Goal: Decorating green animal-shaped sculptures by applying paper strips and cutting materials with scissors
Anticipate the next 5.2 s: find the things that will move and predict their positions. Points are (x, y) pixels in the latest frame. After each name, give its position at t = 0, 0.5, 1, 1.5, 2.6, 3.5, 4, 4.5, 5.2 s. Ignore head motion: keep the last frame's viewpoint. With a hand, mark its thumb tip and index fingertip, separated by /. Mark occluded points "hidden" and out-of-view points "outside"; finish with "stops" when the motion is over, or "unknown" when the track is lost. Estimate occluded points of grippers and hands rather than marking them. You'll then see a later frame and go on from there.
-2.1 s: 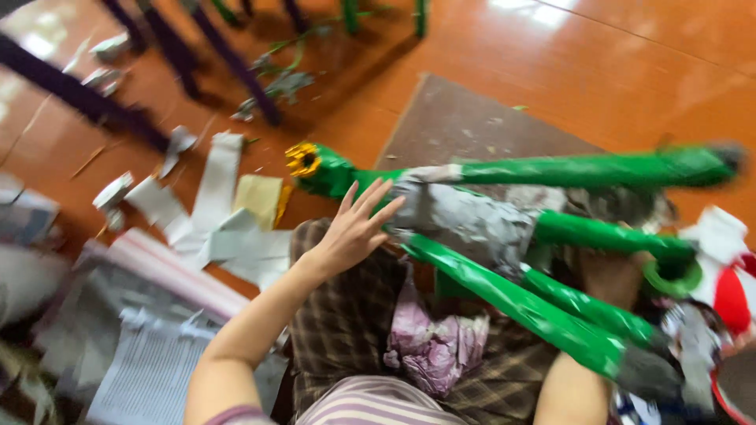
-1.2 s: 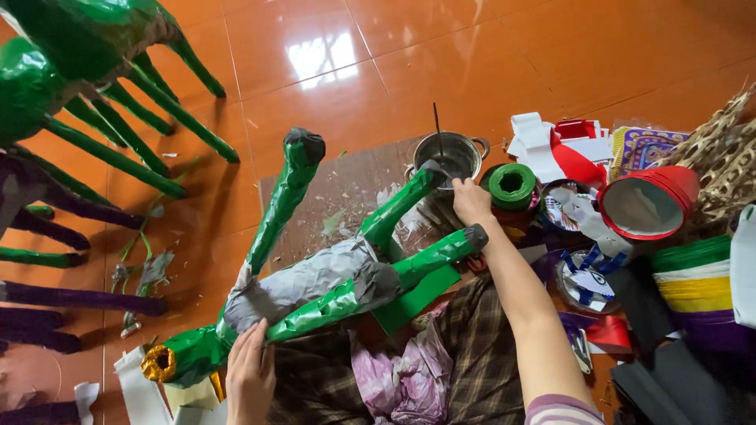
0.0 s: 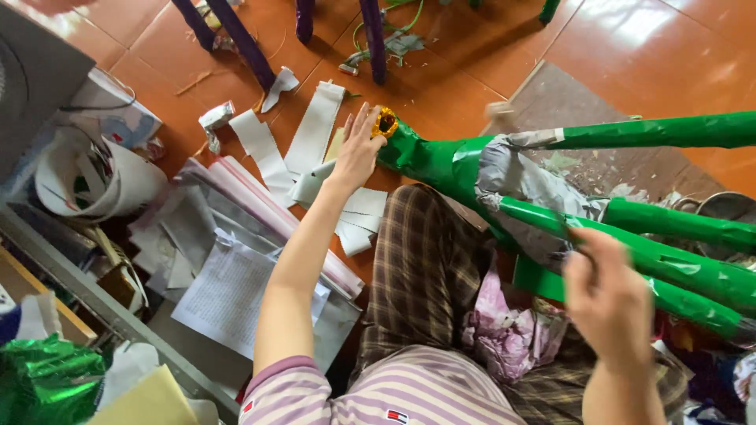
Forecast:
green paper animal sculpture: (526, 198) (536, 203) (536, 200) (544, 199) (540, 198) (530, 201) (530, 200) (520, 203) (512, 209)
wooden glue stick: (546, 195) (439, 184) (438, 178) (417, 165) (411, 166) (598, 262) (708, 385) hidden hidden
left hand: (377, 148)/(381, 145) (385, 157)/(388, 148) (391, 153)/(390, 150) (382, 147)/(400, 125) (383, 155)/(406, 110) (400, 130)/(409, 118) (404, 141)/(401, 131) (402, 127)/(396, 128) (401, 146)/(397, 148)
right hand: (584, 259)/(585, 234) (473, 225)/(467, 207) (468, 216)/(463, 201) (450, 196)/(446, 186) (446, 200)/(430, 182) (578, 327)/(587, 307) (700, 402)/(729, 380) outside outside

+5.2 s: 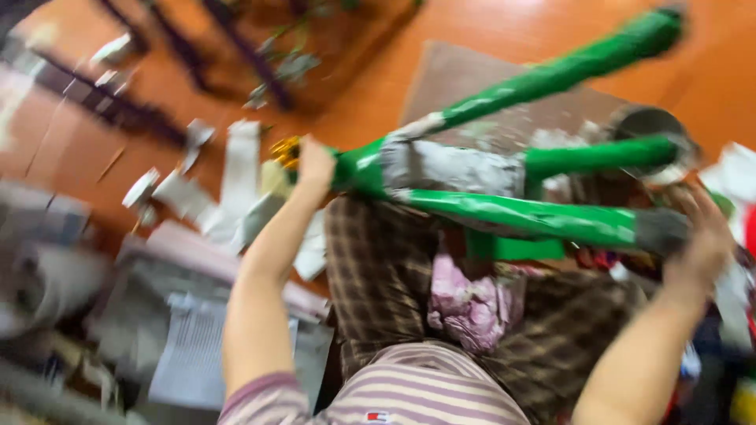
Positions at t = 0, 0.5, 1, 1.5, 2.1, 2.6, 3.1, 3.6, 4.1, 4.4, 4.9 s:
green paper animal sculpture: (449, 174) (464, 171) (454, 162) (454, 165) (458, 165) (462, 171) (470, 168) (472, 167) (437, 168) (430, 160) (484, 125)
left hand: (333, 145)/(331, 147) (304, 122)/(294, 111) (299, 134)/(293, 127) (301, 132)/(300, 117) (297, 130)/(298, 121) (305, 135)/(300, 133) (305, 138)/(292, 117) (307, 130)/(288, 93) (414, 242)/(432, 185) (402, 224)/(434, 192) (410, 155)/(420, 116)
right hand: (698, 202)/(700, 192) (659, 237)/(667, 220) (667, 238)/(678, 226) (665, 244)/(671, 231) (665, 246)/(677, 234) (678, 250)/(689, 236) (677, 252)/(685, 235) (677, 257)/(687, 239) (663, 223)/(602, 224) (626, 227)/(568, 235) (518, 283)/(500, 270)

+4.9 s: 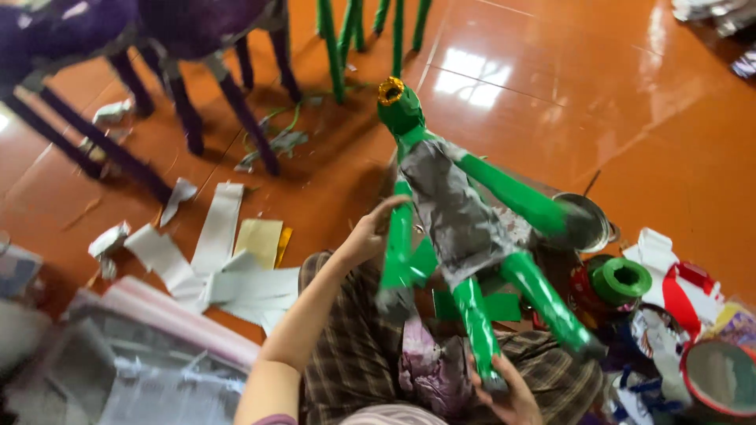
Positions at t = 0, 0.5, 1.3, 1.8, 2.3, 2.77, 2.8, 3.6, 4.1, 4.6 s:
green paper animal sculpture: (455, 210) (470, 134) (476, 151) stops
wooden glue stick: hidden hidden hidden hidden (572, 252) (573, 263) (569, 253) (452, 305) (463, 322) (467, 268)
green paper strip with white back: (423, 260) (423, 260) (437, 261) (452, 280) (446, 268) (445, 276) (446, 274) (442, 281) stops
left hand: (393, 234)/(402, 202) (353, 229)/(351, 218) (382, 252)/(384, 258) (444, 283)/(447, 281) (445, 271)/(432, 272) (439, 279)/(433, 281) (440, 279)/(433, 280) (429, 290)/(429, 298) (429, 284)/(423, 289) (429, 284)/(423, 288)
right hand: (496, 357)/(478, 345) (406, 219)/(428, 216) (419, 288)/(421, 286) (500, 249)/(501, 249) (595, 262)/(595, 268) (584, 291)/(573, 280) (580, 296)/(570, 284) (464, 347)/(461, 327) (476, 357)/(471, 351) (473, 307)/(468, 288)

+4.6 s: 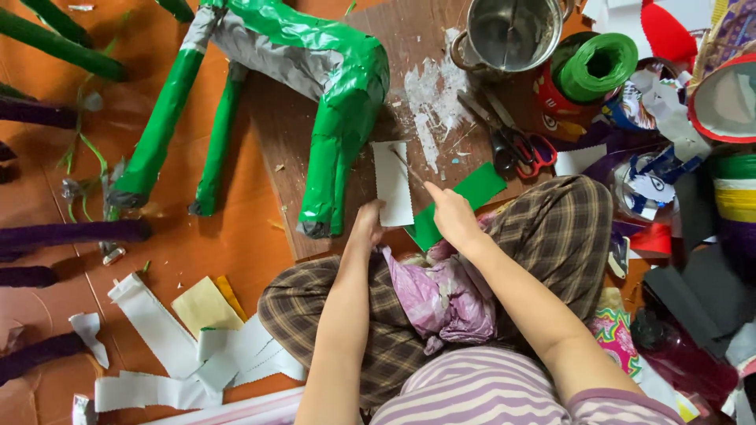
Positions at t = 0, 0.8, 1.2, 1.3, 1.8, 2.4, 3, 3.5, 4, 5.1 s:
green paper animal sculpture: (301, 50) (301, 50) (301, 50) (301, 50) (301, 50) (301, 50) (307, 71) outside (352, 119) (352, 117)
wooden glue stick: (412, 171) (402, 166) (445, 217) (429, 230) (498, 168) (517, 84) stops
green paper strip with white back: (392, 183) (393, 182) (397, 175) (397, 179) (400, 183) (422, 178) (478, 290) (508, 357) (476, 417) (388, 197)
left hand: (387, 200)/(384, 201) (390, 198)/(389, 200) (393, 191)/(393, 193) (393, 191)/(394, 196) (394, 191)/(392, 191) (416, 209)/(411, 199) (315, 157)/(308, 118) (312, 179)/(272, 111) (378, 224)/(316, 193) (363, 143)/(335, 100)
right hand: (443, 205)/(426, 187) (435, 203)/(418, 184) (469, 241)/(456, 228) (463, 259)/(450, 246) (516, 199)/(506, 185) (439, 216)/(428, 208) (482, 270)/(478, 265) (501, 322)/(498, 314) (467, 309)/(468, 311) (376, 92)/(391, 39)

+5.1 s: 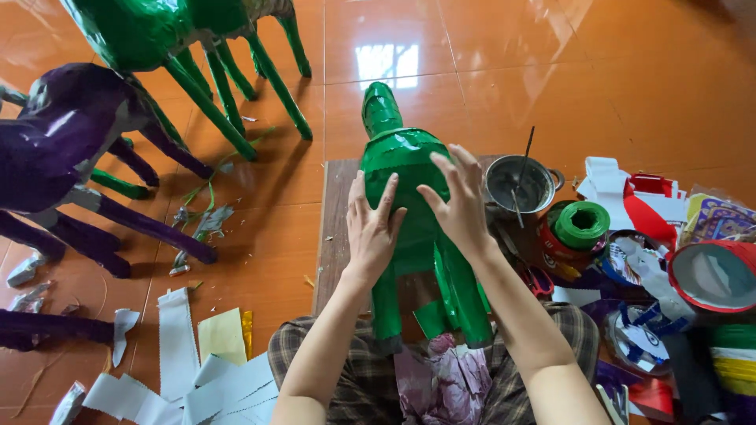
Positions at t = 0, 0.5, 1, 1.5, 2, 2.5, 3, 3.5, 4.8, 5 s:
green paper animal sculpture: (404, 183) (385, 187) (365, 192) (372, 193) (363, 195) (366, 195) (382, 191) (384, 191) stops
green paper strip with white back: (413, 218) (391, 217) stops
left hand: (406, 209)/(396, 177) (346, 254)/(326, 230) (320, 260)/(303, 244) (326, 264)/(312, 245) (319, 263)/(305, 245) (322, 264)/(309, 246) (323, 264)/(309, 245) (325, 264)/(312, 245) (336, 261)/(321, 240) (340, 260)/(325, 239)
right hand: (422, 181)/(437, 151) (456, 196)/(474, 187) (448, 193)/(444, 188) (427, 213)/(414, 202) (425, 220)/(415, 214) (418, 218)/(413, 215) (411, 229)/(414, 216) (419, 220)/(418, 214) (424, 203)/(419, 211) (419, 206)/(415, 211)

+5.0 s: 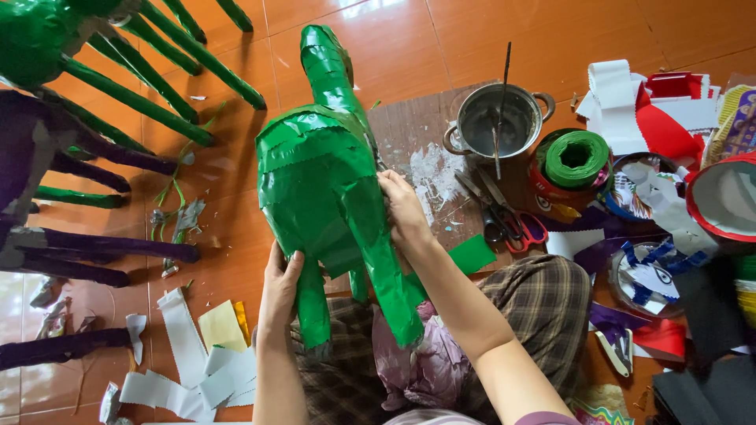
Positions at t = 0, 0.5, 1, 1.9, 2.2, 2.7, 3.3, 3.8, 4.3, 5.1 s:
green paper animal sculpture: (321, 175) (322, 173) (323, 175) (340, 175) (330, 178) (350, 169) (359, 157) (362, 149) (344, 148) (343, 146)
green paper strip with white back: (314, 222) (314, 222) (314, 222) (308, 249) (321, 223) (342, 212) (358, 190) (366, 178) (348, 175) (348, 175)
left hand: (300, 250)/(287, 227) (301, 247)/(286, 226) (304, 250)/(289, 225) (318, 243)/(300, 217) (322, 246)/(301, 213) (331, 243)/(311, 212) (337, 240)/(316, 210) (335, 242)/(315, 212) (314, 243)/(295, 214) (313, 242)/(296, 212)
right hand: (376, 174)/(374, 180) (374, 176)/(361, 187) (398, 181)/(387, 149) (314, 301)/(301, 282) (330, 243)/(314, 226) (355, 249)/(335, 235) (360, 233)/(351, 217) (363, 203)/(366, 208) (343, 215)/(337, 218) (338, 220)/(342, 220)

